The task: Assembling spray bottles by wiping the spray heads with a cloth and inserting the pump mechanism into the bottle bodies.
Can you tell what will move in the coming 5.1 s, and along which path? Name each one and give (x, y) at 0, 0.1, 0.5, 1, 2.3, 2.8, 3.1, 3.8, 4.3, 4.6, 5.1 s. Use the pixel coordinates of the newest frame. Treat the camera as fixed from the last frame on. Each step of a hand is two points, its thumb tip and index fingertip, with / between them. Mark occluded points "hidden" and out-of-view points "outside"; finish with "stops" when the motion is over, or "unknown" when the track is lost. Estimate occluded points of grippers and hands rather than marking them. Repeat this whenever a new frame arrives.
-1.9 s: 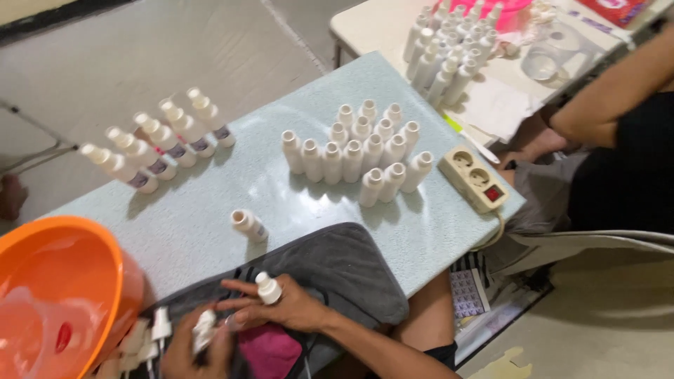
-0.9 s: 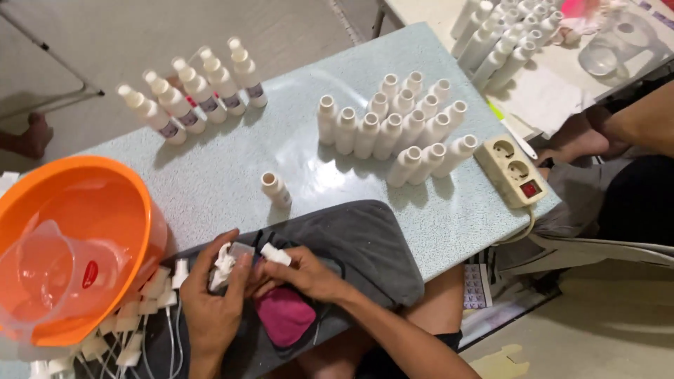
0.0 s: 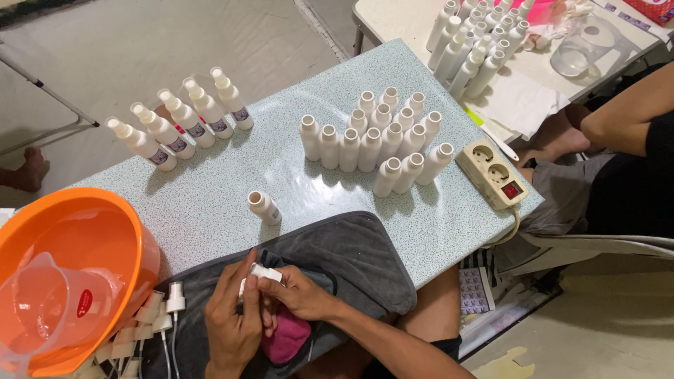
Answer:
white spray pump head with dip tube: (268, 275) (268, 273) (274, 276) (269, 281) (229, 343) (230, 343) (237, 335) (229, 336) (243, 331) (248, 312) (244, 311)
crumpled white tissue: (243, 286) (245, 286) (250, 289) (239, 299) (227, 309) (234, 310) (239, 307) (230, 307) (223, 311) (200, 327) (226, 325)
left hand: (252, 281)/(253, 254) (251, 278)/(255, 252) (256, 278)/(265, 254) (251, 287)/(259, 259) (176, 332)/(262, 295) (200, 328)/(268, 303) (220, 310)/(271, 299) (223, 300)/(254, 291) (212, 301)/(229, 287) (191, 317)/(216, 305) (251, 322)/(256, 307)
right hand: (257, 284)/(262, 312) (258, 282)/(263, 313) (260, 280)/(272, 313) (255, 293)/(266, 323) (227, 355)/(228, 359) (227, 352)/(227, 357) (230, 344)/(237, 347) (220, 352)/(228, 369) (210, 355)/(215, 367) (226, 327)/(253, 357) (256, 291)/(239, 358)

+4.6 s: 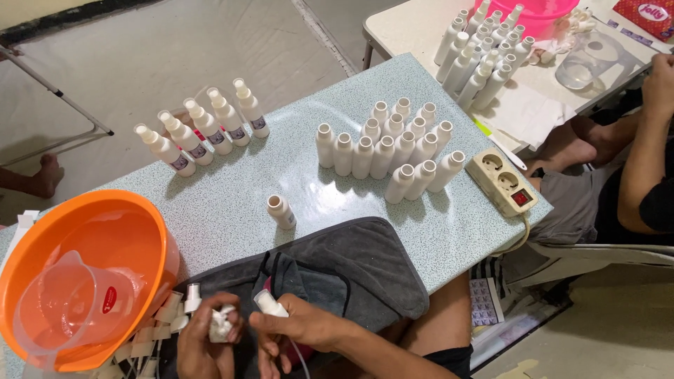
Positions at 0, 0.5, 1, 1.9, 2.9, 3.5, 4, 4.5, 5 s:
white spray pump head with dip tube: (271, 306) (264, 308) (248, 298) (253, 293) (244, 311) (283, 287) (280, 285) stops
crumpled white tissue: (221, 323) (248, 321) (246, 320) (250, 321) (227, 329) (250, 320) (257, 302) (265, 304) (256, 307)
left hand: (214, 313)/(236, 302) (271, 319)/(275, 304) (243, 303)/(257, 294) (254, 297)/(263, 291) (255, 322)/(252, 307) (285, 313)/(275, 291) (263, 306)/(258, 277) (260, 309)/(278, 295) (268, 311)/(274, 292)
right hand: (251, 319)/(275, 351) (276, 289)/(259, 354) (289, 282)/(250, 345) unknown

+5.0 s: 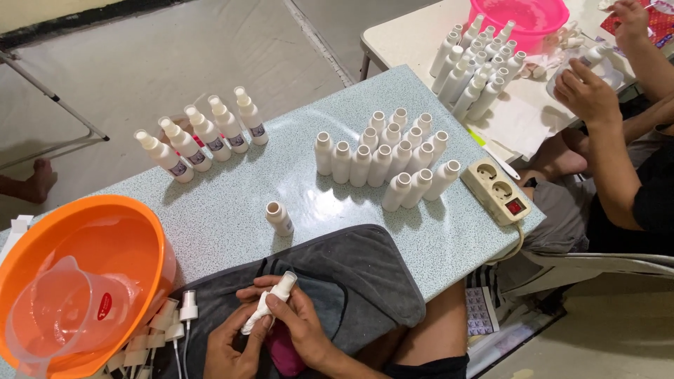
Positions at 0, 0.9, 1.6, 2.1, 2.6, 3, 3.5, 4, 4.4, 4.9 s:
white spray pump head with dip tube: (283, 287) (286, 289) (295, 289) (351, 266) (361, 255) (316, 288) (317, 298) (320, 296) (316, 295) (307, 285)
crumpled white tissue: (257, 314) (269, 314) (276, 318) (282, 322) (265, 314) (262, 300) (261, 311) (262, 312) (262, 311) (257, 314)
left hand: (269, 317)/(274, 299) (268, 316)/(279, 313) (270, 320)/(278, 327) (275, 323)/(283, 334) (265, 312)/(271, 290) (275, 297)/(276, 292) (276, 292)/(276, 289) (275, 308)/(276, 306) stops
right hand: (268, 298)/(256, 285) (273, 302)/(265, 296) (282, 303)/(278, 292) (337, 275)/(331, 263) (357, 261)/(337, 260) (303, 298)/(294, 306) (308, 296)/(295, 299) (310, 310)/(296, 312) (308, 308)/(293, 313) (300, 294)/(279, 308)

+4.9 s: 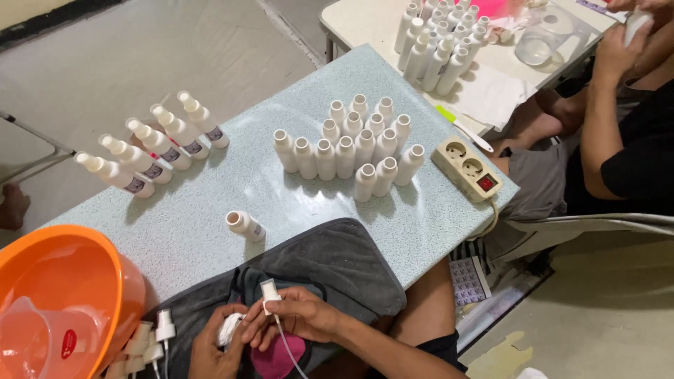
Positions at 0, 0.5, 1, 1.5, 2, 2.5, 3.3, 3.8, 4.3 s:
white spray pump head with dip tube: (272, 297) (276, 288) (282, 281) (283, 280) (283, 280) (282, 282) (281, 286) (283, 294) (279, 300)
crumpled white tissue: (230, 328) (223, 317) (246, 317) (246, 320) (249, 324) (264, 321) (287, 320) (278, 322) (279, 333)
left hand: (244, 321)/(247, 317) (212, 323)/(221, 291) (241, 319)/(239, 306) (242, 322)/(240, 310) (245, 324)/(244, 312) (259, 329)/(256, 317) (288, 319)/(283, 312) (276, 313)/(270, 298) (277, 315)/(290, 298)
right hand: (264, 308)/(244, 324) (273, 293)/(248, 302) (277, 287)/(259, 297) (275, 288)/(259, 297) (274, 289)/(258, 297) (274, 292)/(256, 291) (278, 295)/(256, 295) (276, 308)/(252, 297) (276, 312)/(259, 308)

